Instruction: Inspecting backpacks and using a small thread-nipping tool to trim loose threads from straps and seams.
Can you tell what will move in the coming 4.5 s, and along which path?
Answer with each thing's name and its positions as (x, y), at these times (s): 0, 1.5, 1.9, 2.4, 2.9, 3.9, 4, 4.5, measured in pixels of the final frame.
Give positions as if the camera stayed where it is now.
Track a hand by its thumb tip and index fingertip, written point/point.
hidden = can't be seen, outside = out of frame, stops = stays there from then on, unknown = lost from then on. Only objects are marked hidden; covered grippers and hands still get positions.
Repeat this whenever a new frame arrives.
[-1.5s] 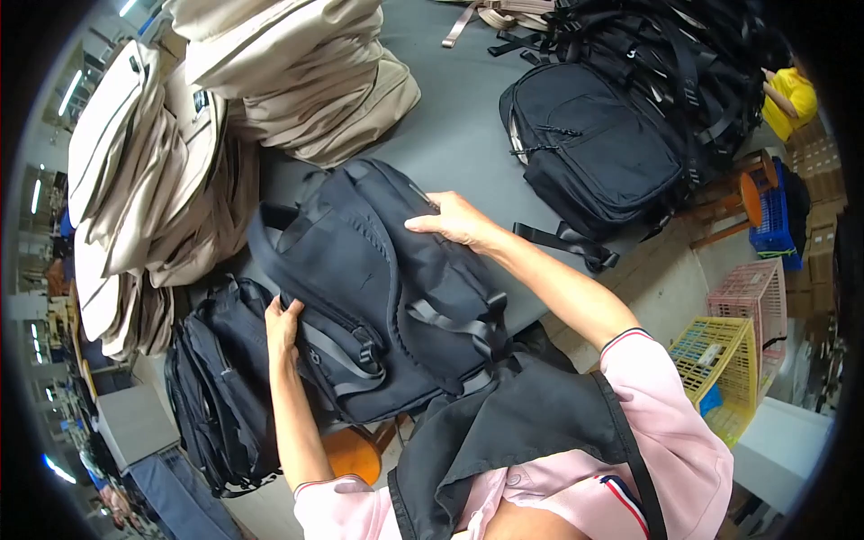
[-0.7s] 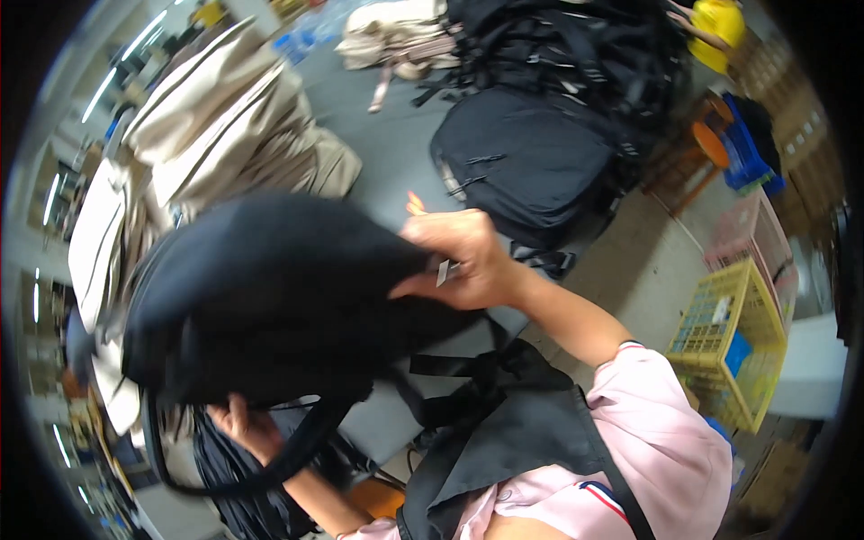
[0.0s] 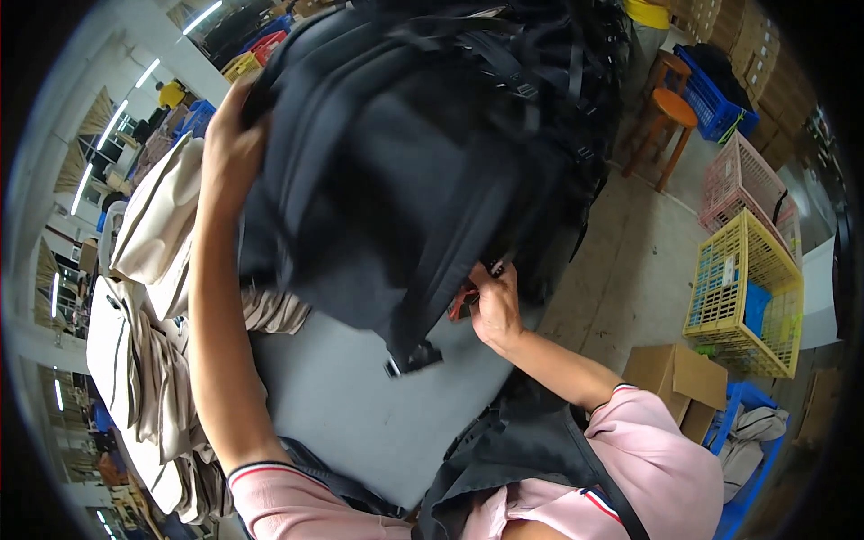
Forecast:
black backpack: (391, 182) (400, 129) (404, 165) (396, 178) stops
black backpack: (258, 406) (258, 406) (258, 406) (258, 406) outside outside (201, 515) (248, 476)
thread nippers with orange cord: (494, 271) hidden hidden hidden hidden (416, 360) (396, 364) (400, 329)
left hand: (273, 107)/(266, 79) (365, 181)/(363, 174) (414, 240)/(416, 229) (393, 378)/(389, 364) outside outside (180, 539)/(179, 533) (265, 473)/(250, 432)
right hand: (456, 258)/(454, 260) (475, 111)/(471, 110) (486, 168)/(478, 157) (468, 159)/(479, 148) (455, 133)/(451, 130) (404, 371)/(408, 374) (384, 376)/(385, 381) (383, 323)/(375, 329)

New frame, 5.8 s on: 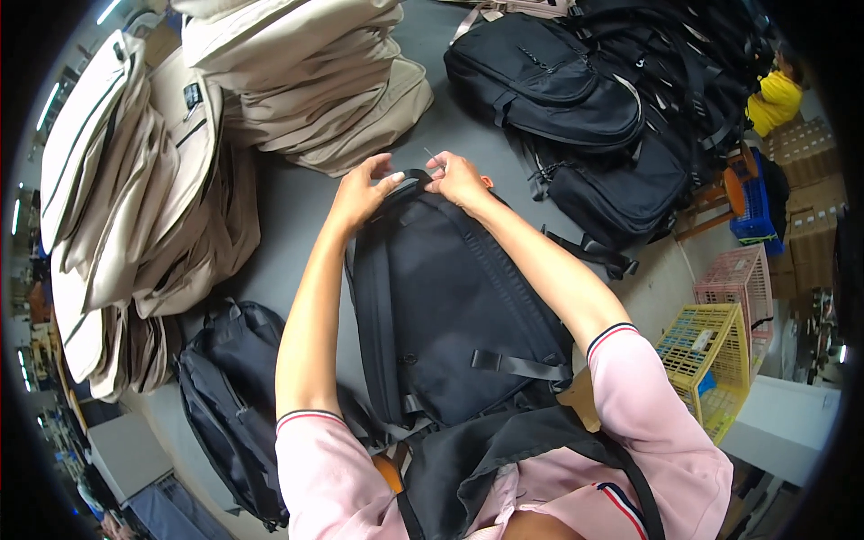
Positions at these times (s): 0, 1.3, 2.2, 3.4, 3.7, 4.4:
black backpack: (452, 310) (453, 290) (445, 282) stops
thread nippers with orange cord: (436, 162) (438, 172) (430, 163) (419, 163) stops
left hand: (396, 177)/(386, 158) (400, 173)/(409, 168) (404, 163)/(412, 161) (406, 158)/(406, 159) (405, 159)/(408, 159) (404, 154)/(405, 152)
right hand: (426, 188)/(431, 168) (432, 179)/(445, 171) (423, 178)/(426, 171) (436, 168)/(424, 159) stops

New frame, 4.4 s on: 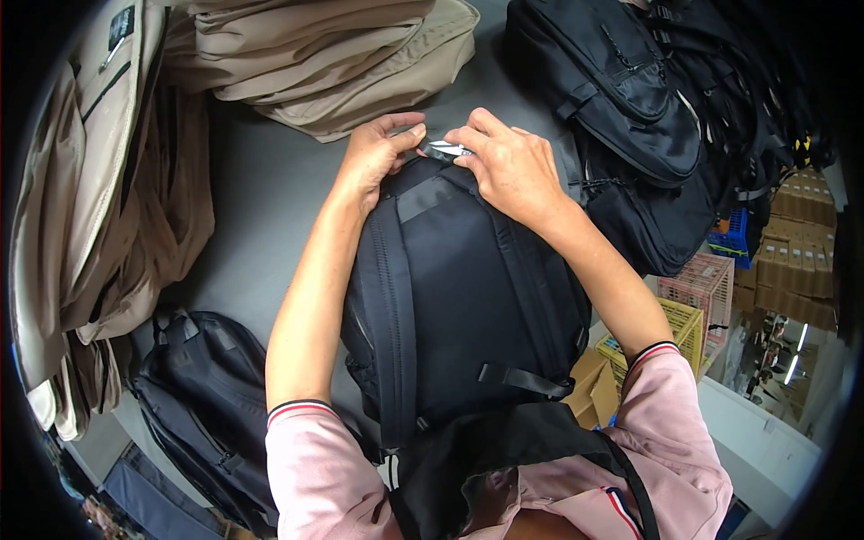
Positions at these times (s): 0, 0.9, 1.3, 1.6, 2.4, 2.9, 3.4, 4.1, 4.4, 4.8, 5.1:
black backpack: (459, 297) (458, 297) (459, 295) (456, 296) (456, 294) (457, 290) (457, 290) (450, 283) stops
thread nippers with orange cord: (454, 148) (454, 145) (457, 142) (453, 138) (445, 130) (466, 115) (449, 135) (461, 113) (388, 136) (397, 124) (398, 126)
left hand: (426, 126)/(424, 119) (414, 124)/(420, 117) (414, 125)/(421, 119) (412, 122)/(419, 118) (385, 126)/(404, 124) (393, 124)/(410, 126) (397, 126)/(412, 129) (338, 154)/(350, 147) (367, 181)/(362, 160) (385, 169)/(381, 161) (377, 172)/(382, 163)
right hand: (464, 161)/(457, 142) (466, 152)/(458, 132) (466, 152)/(460, 134) (459, 149)/(453, 131) (435, 139)/(440, 131) (453, 130)/(458, 119) (460, 144)/(451, 125) (444, 130)/(436, 107) (386, 151)/(375, 132) (399, 143)/(397, 132) (395, 141)/(394, 115)

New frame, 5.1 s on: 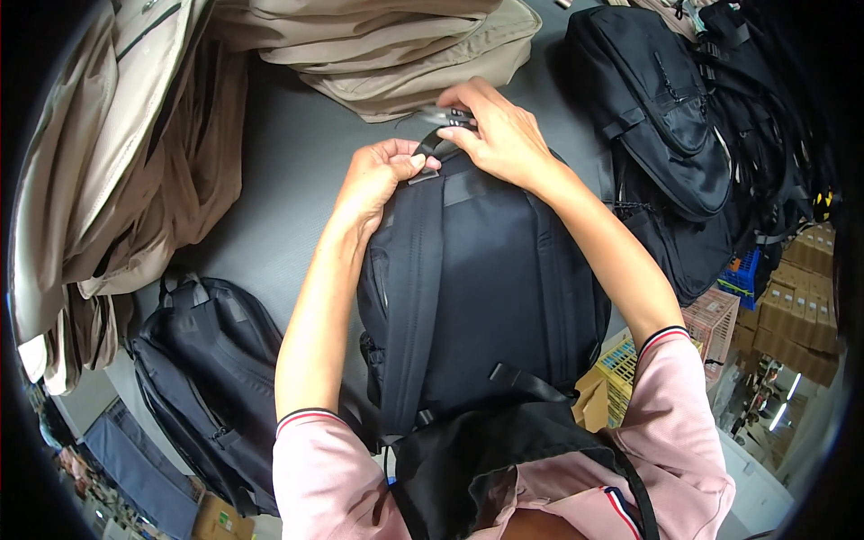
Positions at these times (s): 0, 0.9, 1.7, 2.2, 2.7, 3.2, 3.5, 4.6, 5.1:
thread nippers with orange cord: (450, 117) (529, 118) (533, 180) (419, 149) (412, 147) (464, 179) (455, 204) (448, 203) (461, 191)
left hand: (421, 161)/(426, 152) (404, 181)/(388, 160) (429, 231)/(420, 242) (429, 233)/(422, 220) (419, 238)/(417, 228) stops
right hand: (445, 133)/(447, 106) (510, 129)/(520, 115) (520, 190)/(529, 180) (411, 160)/(423, 150) (406, 164)/(412, 153) (458, 185)/(467, 165) (457, 215)/(462, 198) (463, 208)/(458, 193) (462, 200)/(462, 186)

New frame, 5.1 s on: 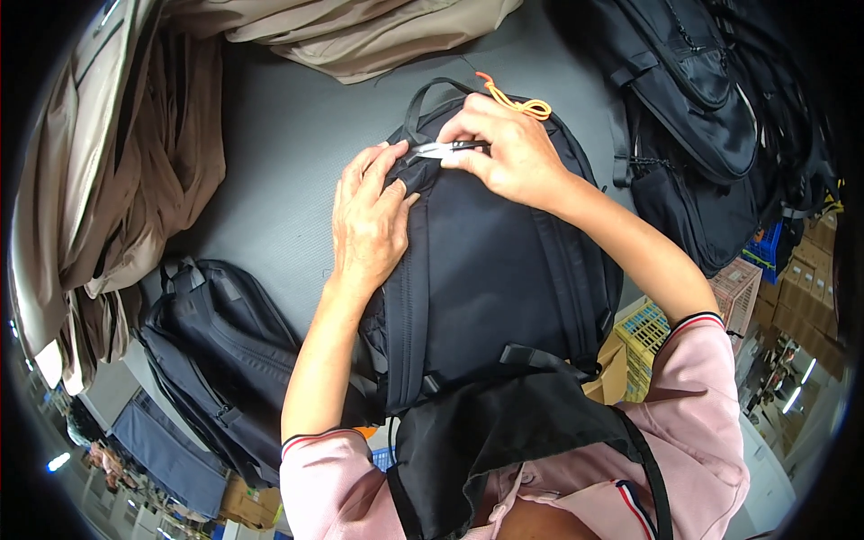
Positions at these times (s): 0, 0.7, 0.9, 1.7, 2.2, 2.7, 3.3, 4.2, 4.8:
black backpack: (486, 256) (491, 248) (492, 246) (489, 277) (492, 276) (490, 270) (489, 251) (492, 244) (491, 243)
thread nippers with orange cord: (448, 147) (507, 103) (537, 126) (568, 164) (566, 175) (557, 189) (507, 66) (512, 125) (504, 120)
left hand: (408, 200)/(400, 192) (409, 198)/(386, 191) (394, 163)/(385, 158) (457, 189)/(503, 129) (463, 194)/(497, 145) (466, 194)/(496, 143) (458, 137)/(454, 97) (464, 101)/(460, 98) (470, 102)/(462, 104)
right hand: (450, 157)/(449, 142) (503, 121)/(515, 105) (524, 136)/(543, 128) (537, 193)/(535, 178) (536, 191)/(531, 174) (534, 206)/(547, 182) (484, 72)/(504, 65) (515, 138)/(523, 121) (503, 129)/(515, 119)

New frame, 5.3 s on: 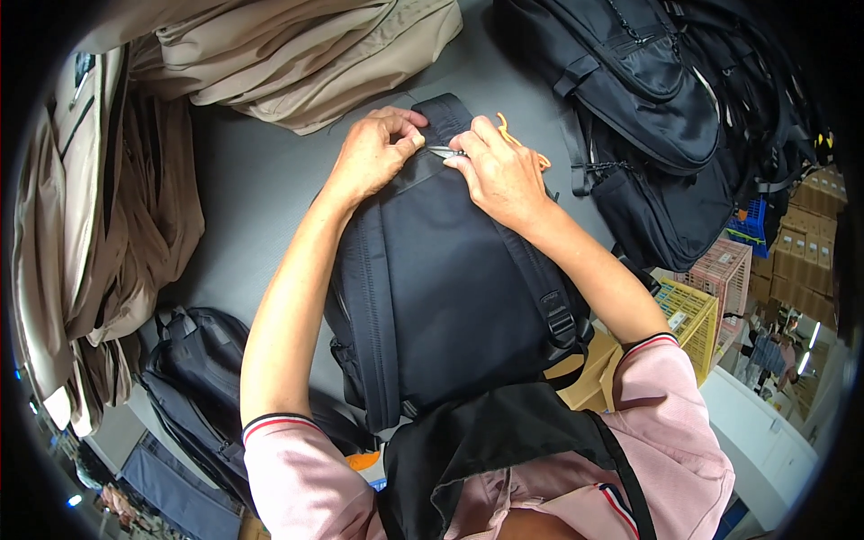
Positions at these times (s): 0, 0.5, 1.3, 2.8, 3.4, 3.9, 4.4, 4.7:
black backpack: (452, 273) (449, 270) (446, 269) (453, 365) (443, 359) (449, 348) (456, 344) (456, 346)
thread nippers with orange cord: (448, 153) (499, 159) (481, 138) (463, 376) (466, 412) (476, 418) (469, 413) (482, 423)
left hand: (418, 139)/(413, 140) (349, 136)/(353, 151) (325, 195)/(324, 188) (427, 423)/(412, 396) (444, 427)/(420, 406) (445, 415)/(420, 401) (452, 416)/(425, 404) (456, 419)/(425, 405)
right hand: (451, 162)/(461, 149) (485, 185)/(502, 156) (470, 159)/(480, 136) (449, 387)/(452, 359) (467, 411)/(468, 406) (477, 420)/(482, 414) (465, 419)/(470, 403) (473, 425)/(482, 418)

